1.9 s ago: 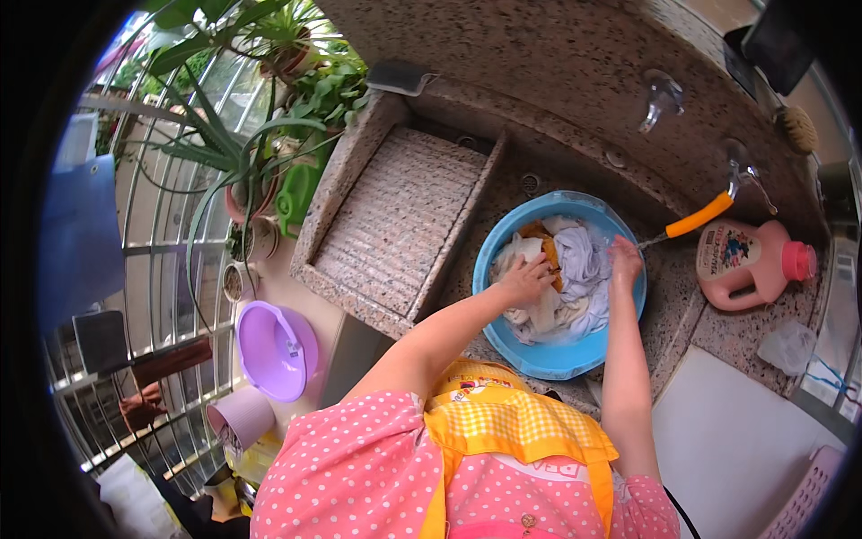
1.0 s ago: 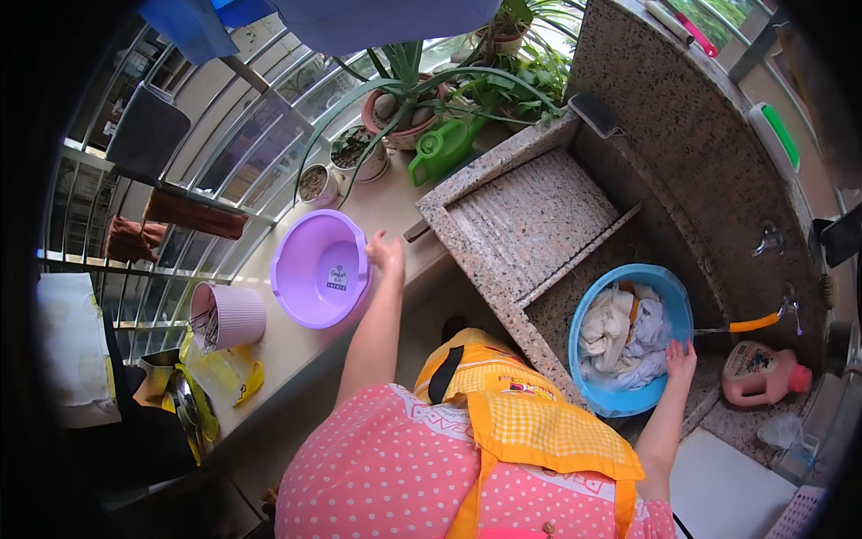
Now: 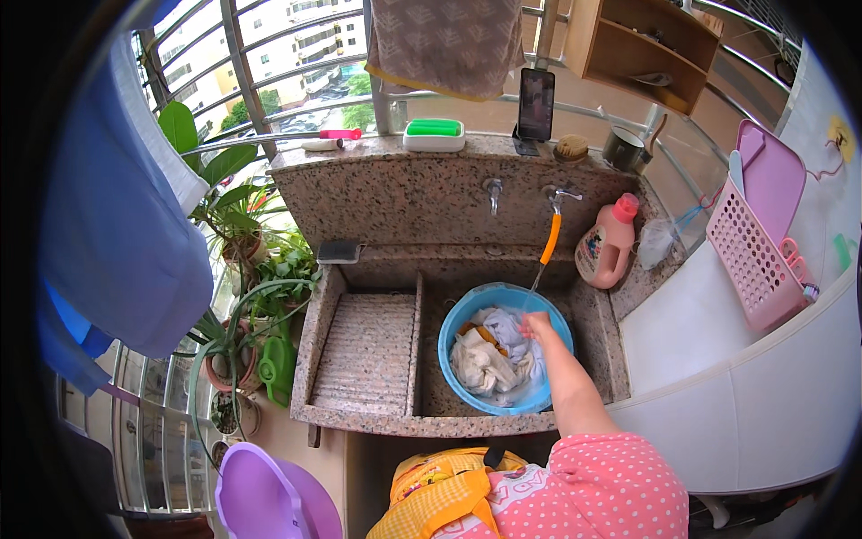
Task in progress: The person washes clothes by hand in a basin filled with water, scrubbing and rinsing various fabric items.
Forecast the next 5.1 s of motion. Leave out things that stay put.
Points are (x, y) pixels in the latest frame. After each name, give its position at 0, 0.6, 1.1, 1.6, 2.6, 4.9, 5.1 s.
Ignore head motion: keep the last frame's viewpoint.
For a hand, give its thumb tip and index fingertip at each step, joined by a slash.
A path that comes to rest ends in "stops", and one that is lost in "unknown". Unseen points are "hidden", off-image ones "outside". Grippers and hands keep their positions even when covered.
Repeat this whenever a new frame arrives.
purple plastic basin: (273, 496) (444, 322) (510, 303) (516, 299) (521, 275) (514, 281) (529, 283)
left hand: (270, 528)/(272, 527) (377, 366)/(368, 348) (471, 300)/(467, 272) (478, 284)/(472, 266) (475, 277)/(469, 256) (466, 301)/(454, 292) (480, 295)/(473, 295)
right hand: (521, 314)/(520, 316) (529, 301)/(509, 314) (545, 330)/(548, 322) (535, 326)/(537, 308) (498, 291)/(515, 276) (569, 318)/(577, 307) (589, 314)/(587, 308)

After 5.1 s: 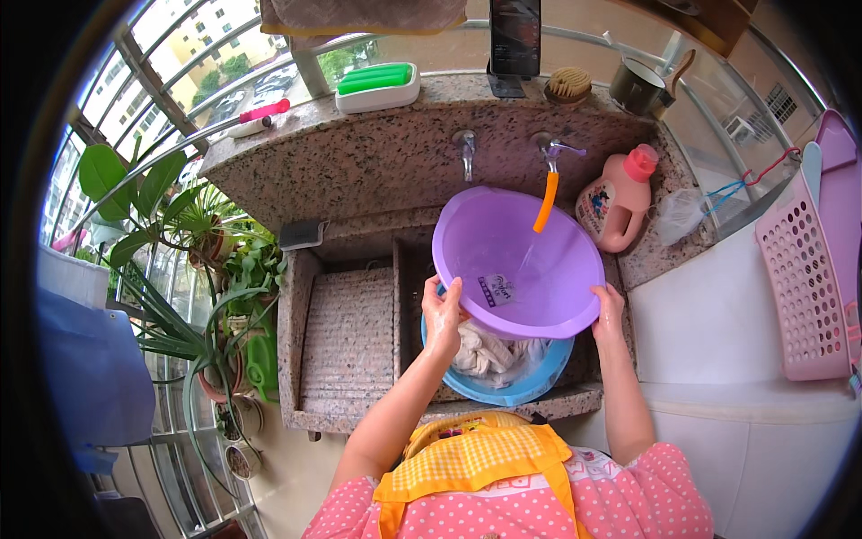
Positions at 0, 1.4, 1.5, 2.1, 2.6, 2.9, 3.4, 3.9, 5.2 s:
purple plastic basin: (517, 264) (473, 279) (471, 279) (449, 279) (436, 300) (430, 285) (343, 291) (375, 271) (296, 469)
left hand: (458, 279)/(450, 277) (411, 317)/(395, 309) (412, 321)/(394, 313) (500, 364)/(485, 366) (385, 357)/(375, 350) (401, 321)/(403, 319) (375, 272)/(388, 275) (368, 305)/(365, 307) (336, 526)/(336, 522)
right hand: (592, 287)/(589, 278) (556, 306)/(552, 279) (553, 308)/(548, 282) (497, 292)/(489, 296) (509, 291)/(514, 268) (436, 300)/(442, 274) (374, 371)/(369, 370) (425, 353)/(418, 351) (320, 437)/(316, 426)

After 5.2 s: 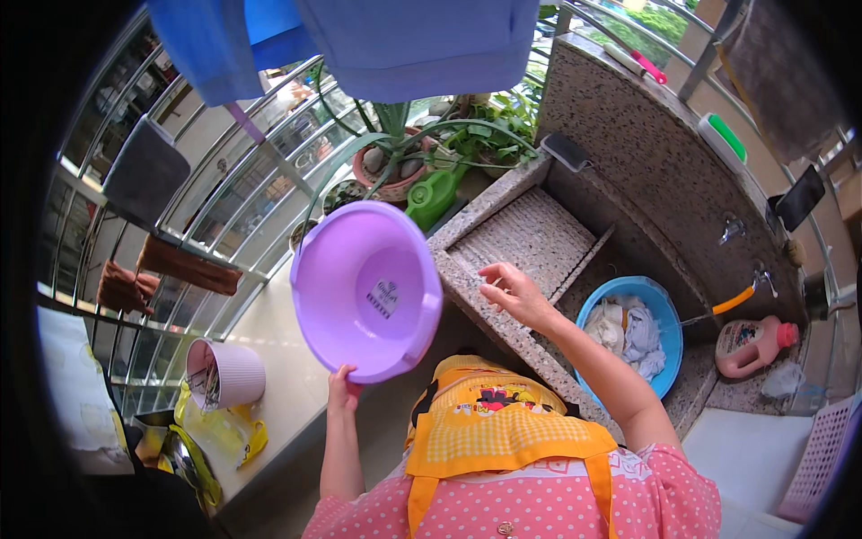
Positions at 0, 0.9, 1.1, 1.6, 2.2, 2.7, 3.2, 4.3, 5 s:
purple plastic basin: (366, 291) (314, 334) (318, 331) (315, 306) stops
cream printed children's pants: (605, 330) (605, 330) (605, 330) (605, 330) (577, 356) (563, 365) (604, 354) (586, 348) (596, 342)
mustard yellow cloth: (625, 319) (625, 319) (625, 319) (625, 319) (625, 319) (619, 319) (612, 319) hidden (596, 338)
pale blue-white garment: (642, 334) (642, 334) (642, 334) (642, 334) (642, 334) (648, 360) (666, 335) (661, 348) (661, 348)
left hand: (349, 366)/(351, 362) (343, 375)/(335, 364) (331, 364)/(322, 354) (559, 293)/(564, 286) (616, 338)/(621, 330) (589, 335)/(587, 329) (632, 353)/(618, 350) (590, 355)/(601, 338) (607, 333)/(609, 319)
right hand: (485, 288)/(484, 278) (623, 341)/(622, 338) (650, 337)/(650, 334) (657, 318)/(656, 311) (602, 350)/(615, 342) (612, 334)/(611, 339) (706, 326)/(712, 325) (600, 350)/(613, 339) (608, 338)/(611, 340)

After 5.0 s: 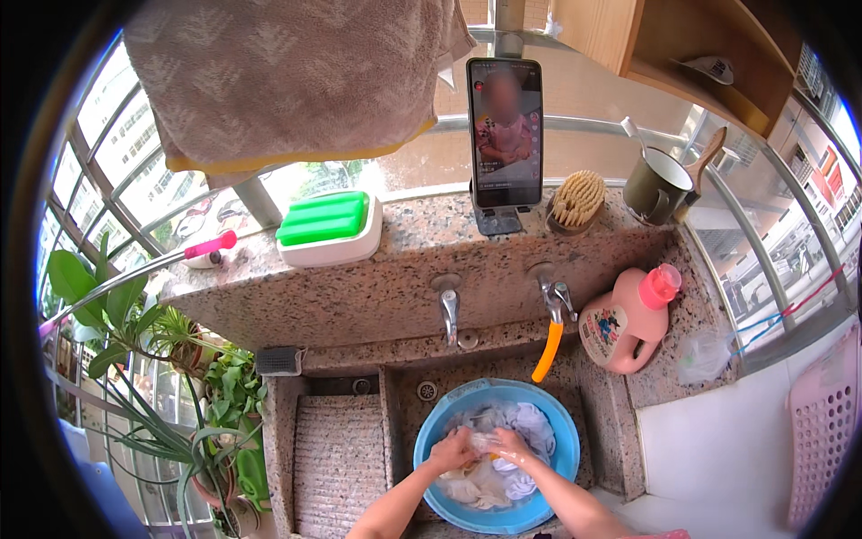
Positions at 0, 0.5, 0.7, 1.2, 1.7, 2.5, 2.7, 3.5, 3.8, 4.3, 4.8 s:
cream printed children's pants: (478, 455) (475, 463) (483, 470) (470, 446) (474, 436) (488, 475) (510, 527) (460, 484) (487, 460) (492, 469) (485, 456)
mustard yellow cloth: (469, 465) (486, 491) (480, 496) (486, 480) stops
pale blue-white garment: (525, 427) (525, 427) (525, 427) (525, 427) (518, 417) outside stops
left hand: (474, 452)/(465, 436) (490, 494)/(475, 480) (486, 502)/(479, 488) (495, 474)/(481, 437) (484, 446)/(477, 436) (467, 476)/(461, 464) (451, 493)/(443, 463) (456, 438)/(471, 431) (466, 432)/(482, 431) (480, 442)/(485, 436) (496, 449)/(499, 438)
right hand: (482, 446)/(489, 438) (510, 465)/(509, 465) (522, 446)/(522, 456) (493, 457)/(493, 443) (497, 445)/(494, 429) (538, 430)/(526, 428) (582, 419)/(575, 419) (438, 487)/(446, 480) (468, 446)/(477, 442) (491, 414)/(495, 424) (487, 439)/(475, 430)

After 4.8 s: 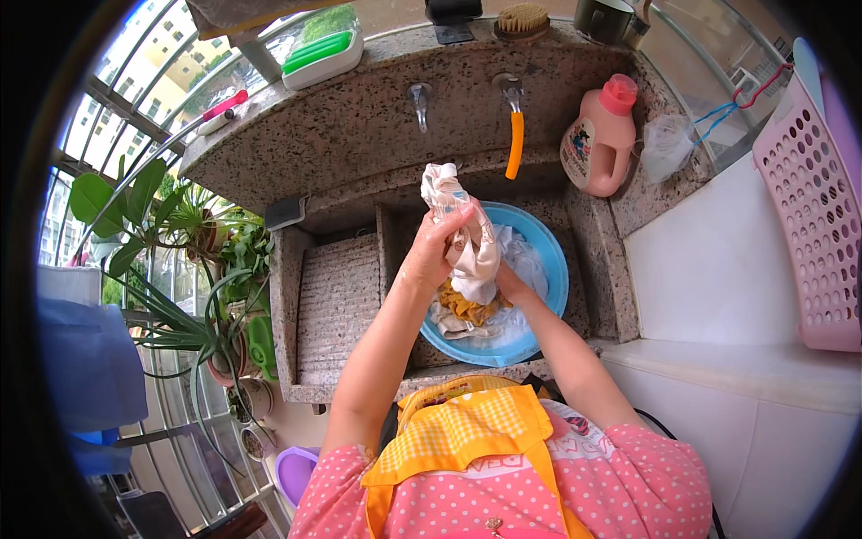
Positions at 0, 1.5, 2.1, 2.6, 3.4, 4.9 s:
cream printed children's pants: (465, 240) (467, 277) (466, 277) (480, 246) (461, 258) (451, 261)
left hand: (465, 209)/(471, 207) (462, 253)/(478, 253) (459, 255)/(477, 251) (477, 263)/(463, 236) (418, 230)/(429, 234) (401, 256)/(400, 263)
right hand: (478, 255)/(467, 251) (456, 256)/(464, 258) (476, 225)/(476, 244) (503, 219)/(497, 211) (491, 263)/(481, 234) (491, 261)/(492, 254)

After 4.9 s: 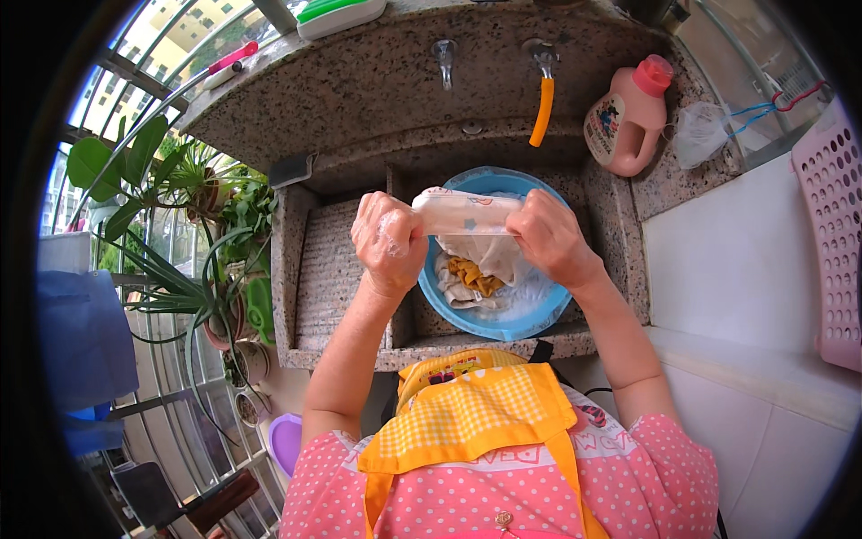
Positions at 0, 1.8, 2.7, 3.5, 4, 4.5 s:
cream printed children's pants: (470, 226) (457, 225) (491, 257) (458, 254) (466, 256) (477, 254)
left hand: (416, 219)/(415, 225) (398, 180)/(397, 180) (462, 217)/(478, 221) (445, 198)/(468, 200) (465, 221)/(486, 224) (471, 223)/(485, 225)
right hand: (513, 230)/(516, 222) (503, 216)/(502, 202) (420, 265)/(435, 266) (433, 229)/(437, 202) (451, 236)/(463, 242) (467, 210)/(475, 224)

